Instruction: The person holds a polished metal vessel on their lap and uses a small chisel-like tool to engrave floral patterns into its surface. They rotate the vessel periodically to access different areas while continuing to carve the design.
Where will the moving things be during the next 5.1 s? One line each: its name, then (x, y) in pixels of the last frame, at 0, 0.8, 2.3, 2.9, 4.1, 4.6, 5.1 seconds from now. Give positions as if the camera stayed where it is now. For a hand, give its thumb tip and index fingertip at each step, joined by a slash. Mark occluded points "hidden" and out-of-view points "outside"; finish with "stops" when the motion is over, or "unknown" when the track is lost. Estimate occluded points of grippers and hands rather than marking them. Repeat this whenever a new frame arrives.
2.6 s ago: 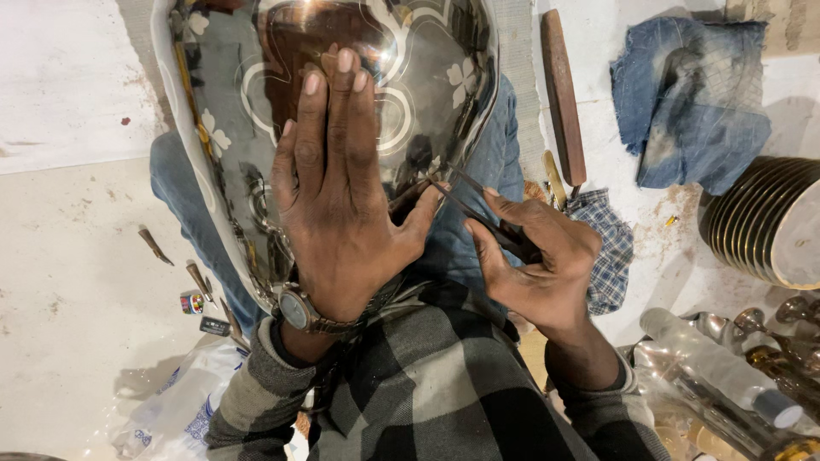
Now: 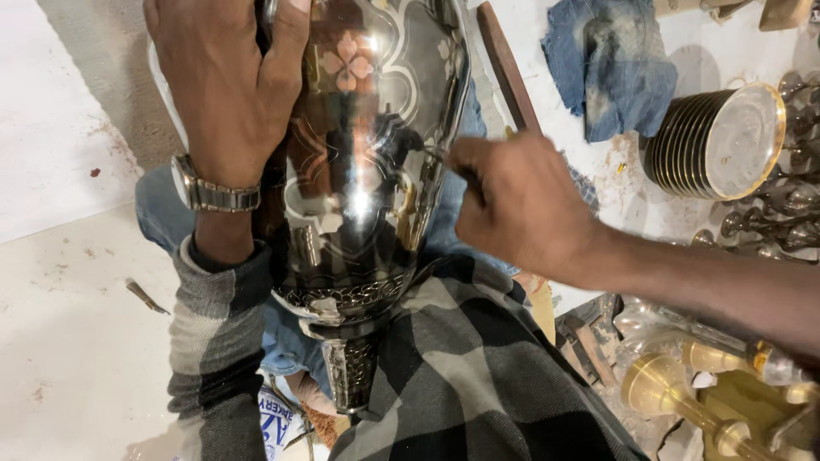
polished engraved metal vase: (346, 128) (362, 126) (350, 43) (359, 32) (348, 24) (329, 46) outside
two-pronged metal divider scribing tool: (442, 156) (437, 138) (502, 45) (482, 42) (498, 54) (471, 43) (490, 47)
left hand: (285, 15)/outside (292, 5)/outside (439, 51)/outside (446, 23)/outside outside outside (398, 2)/outside
right hand: (497, 187)/(465, 178) (480, 141)/(452, 133) (495, 68)/(493, 25) (492, 64)/(479, 34) (479, 52)/(480, 79) (509, 68)/(471, 40) (488, 56)/(508, 41)

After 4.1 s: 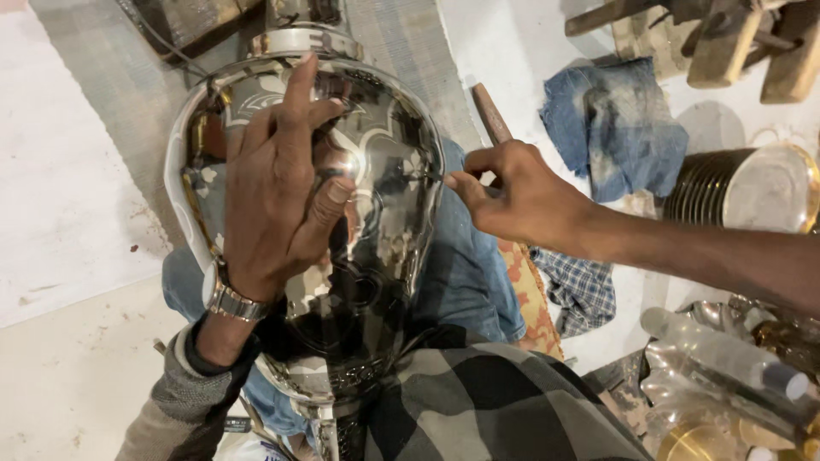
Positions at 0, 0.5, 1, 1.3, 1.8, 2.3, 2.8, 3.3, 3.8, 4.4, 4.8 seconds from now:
polished engraved metal vase: (314, 205) (297, 226) (294, 187) (313, 198) (322, 192) (318, 217) (306, 214) (299, 206) (298, 204) (280, 215) (280, 209)
two-pronged metal divider scribing tool: (471, 182) (443, 177) (470, 168) (444, 151) (468, 144) (460, 182) (456, 211) (450, 199) (442, 194) (409, 194) (447, 175)
left hand: (348, 182)/(295, 71) (347, 191)/(292, 71) (354, 189)/(286, 73) (295, 174)/(236, 58) (152, 110)/(180, 89) (205, 159)/(177, 102) (397, 194)/(253, 138) (395, 188)/(255, 137) (403, 193)/(255, 137) (412, 202)/(252, 136) (413, 212)/(258, 134)
right hand: (451, 184)/(459, 199) (479, 200)/(444, 173) (468, 175)/(486, 163) (464, 154)/(466, 146) (454, 155)/(482, 130) (447, 191)/(474, 163) (442, 223)/(450, 184) (439, 215)/(443, 184) (438, 208)/(433, 180) (451, 192)/(468, 151) (443, 191)/(436, 152)

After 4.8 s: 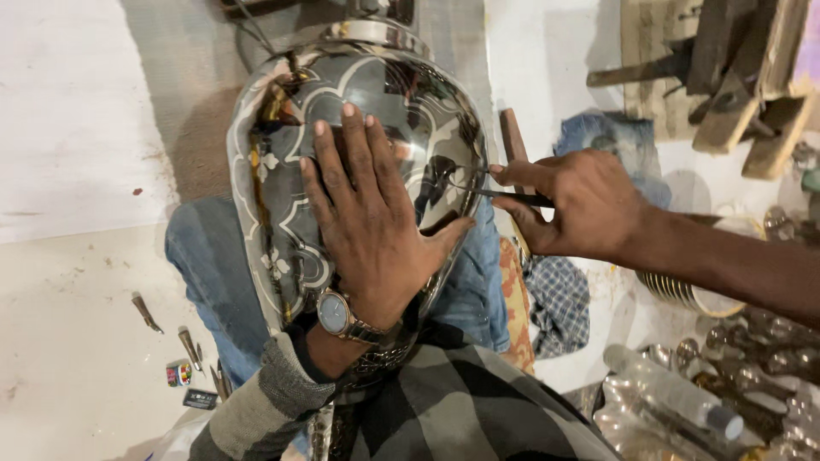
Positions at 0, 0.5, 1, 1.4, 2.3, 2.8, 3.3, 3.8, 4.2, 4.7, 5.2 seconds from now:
polished engraved metal vase: (359, 192) (353, 193) (351, 182) (353, 183) (362, 201) (358, 201) (344, 208) (334, 199) (333, 209) (323, 215) (331, 212)
two-pronged metal divider scribing tool: (506, 192) (498, 182) (452, 189) (488, 172) (475, 294) (473, 291) (438, 269) (452, 251) (451, 285) (423, 281) (453, 261)
left hand: (472, 220)/(365, 119) (474, 221)/(368, 112) (480, 213)/(369, 107) (466, 209)/(361, 108) (435, 265)/(348, 191) (438, 261)/(346, 189) (441, 290)/(352, 189) (448, 296)/(355, 190) (445, 312)/(349, 201) (438, 315)/(353, 204) (437, 314)/(350, 209)
right hand: (503, 206)/(498, 170) (502, 201)/(523, 191) (497, 241)/(485, 221) (498, 179)/(494, 175) (459, 299)/(469, 268) (462, 299)/(469, 267) (462, 294)/(500, 278) (480, 265)/(471, 239) (449, 295)/(454, 301) (456, 319)/(434, 295) (464, 272)/(476, 257)

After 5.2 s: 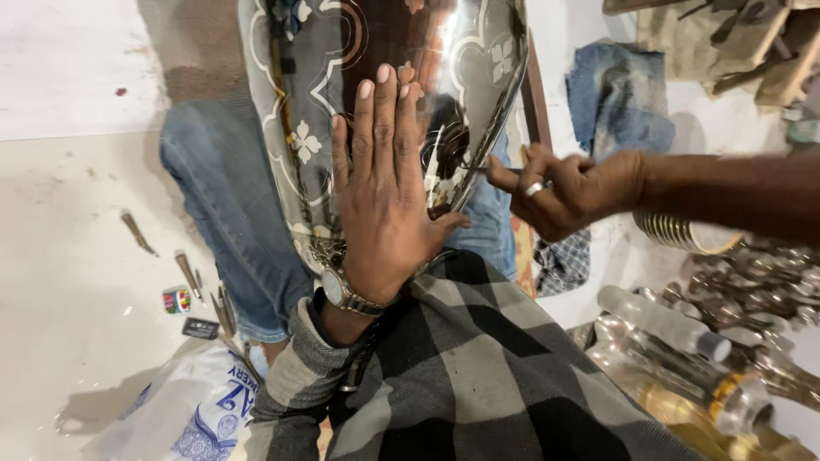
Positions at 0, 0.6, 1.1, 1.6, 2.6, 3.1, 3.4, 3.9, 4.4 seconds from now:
polished engraved metal vase: (379, 96) (384, 86) (372, 93) (400, 89) (402, 65) (393, 72) (388, 68) (373, 79) (373, 73)
two-pronged metal divider scribing tool: (493, 170) (542, 105) (499, 124) (521, 158) (524, 160) (501, 125) (483, 133) (530, 120) (508, 135)
left hand: (486, 216)/(402, 90) outside outside (381, 38)/outside (471, 129)/(388, 26) (499, 142)/(384, 38) (499, 134)/(391, 33) (487, 162)/(396, 34) (492, 155)/(394, 27)
right hand: (504, 182)/(519, 164) (527, 111)/(540, 87) (480, 134)/(510, 117) (504, 160)/(521, 137) (503, 164)/(521, 147) (518, 146)/(549, 137) (519, 171)/(561, 134) (528, 137)/(532, 117) (513, 126)/(522, 155)

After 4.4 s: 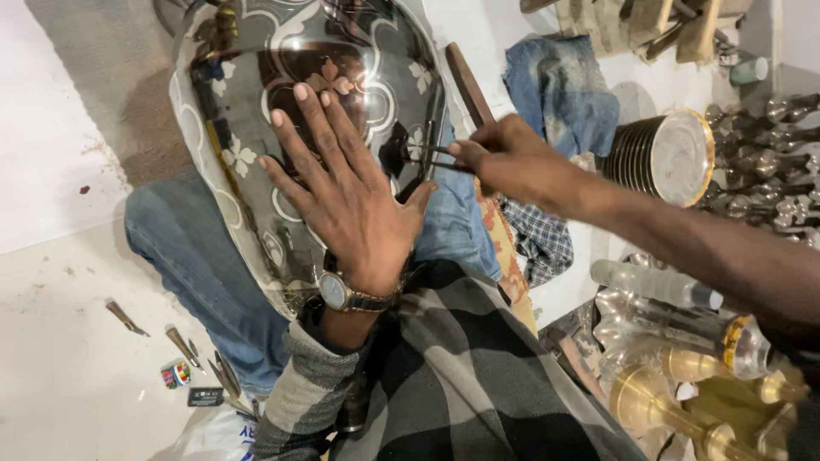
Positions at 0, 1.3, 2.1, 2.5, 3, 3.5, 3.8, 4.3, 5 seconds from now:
polished engraved metal vase: (314, 134) (324, 125) (330, 88) (326, 86) (325, 85) (318, 97) (314, 93) (310, 96) (312, 105)
two-pronged metal divider scribing tool: (451, 158) (457, 106) (468, 76) (468, 70) (436, 67) (428, 81) (443, 41) (461, 64) (437, 51)
left hand: (442, 178)/(321, 94) (424, 162)/(310, 77) (413, 77)/outside (415, 77)/outside (426, 78)/outside (438, 91)/outside (437, 93)/outside (444, 92)/outside (441, 90)/outside
right hand: (453, 149)/(469, 171) (485, 99)/(469, 84) (467, 90)/(463, 55) (468, 86)/(463, 50) (464, 80)/(453, 63) (472, 84)/(485, 37) (464, 30)/(438, 18) (454, 71)/(466, 88) (474, 74)/(454, 60)

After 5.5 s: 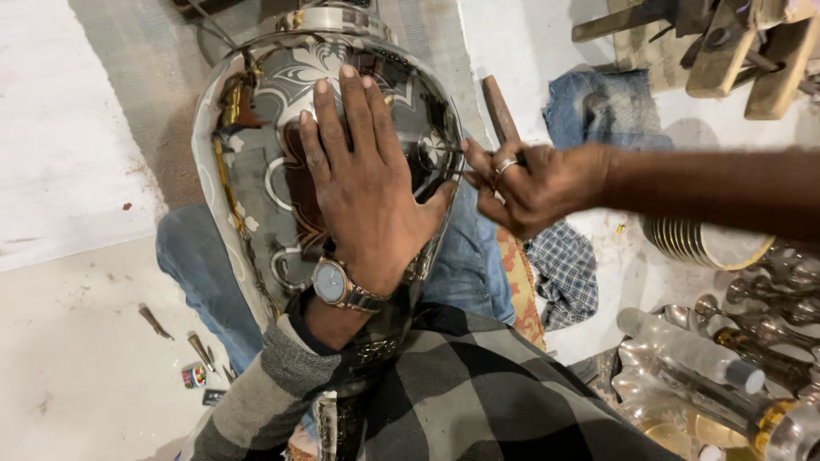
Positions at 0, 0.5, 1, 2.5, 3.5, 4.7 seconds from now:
polished engraved metal vase: (331, 186) (340, 201) (348, 194) (339, 212) (318, 217) (316, 218)
two-pronged metal divider scribing tool: (471, 160) (551, 144) (479, 188) (467, 304) (422, 265) (417, 273)
left hand: (455, 184)/(362, 79) (253, 102)/(237, 59) (201, 50)/(245, 44) (414, 274)/(303, 235) (421, 286)/(311, 234) (430, 298)/(323, 228)
right hand: (480, 172)/(515, 162) (520, 143)/(521, 123) (453, 197)/(489, 182) (447, 308)/(454, 282) (475, 292)/(468, 254) (461, 316)/(435, 296)

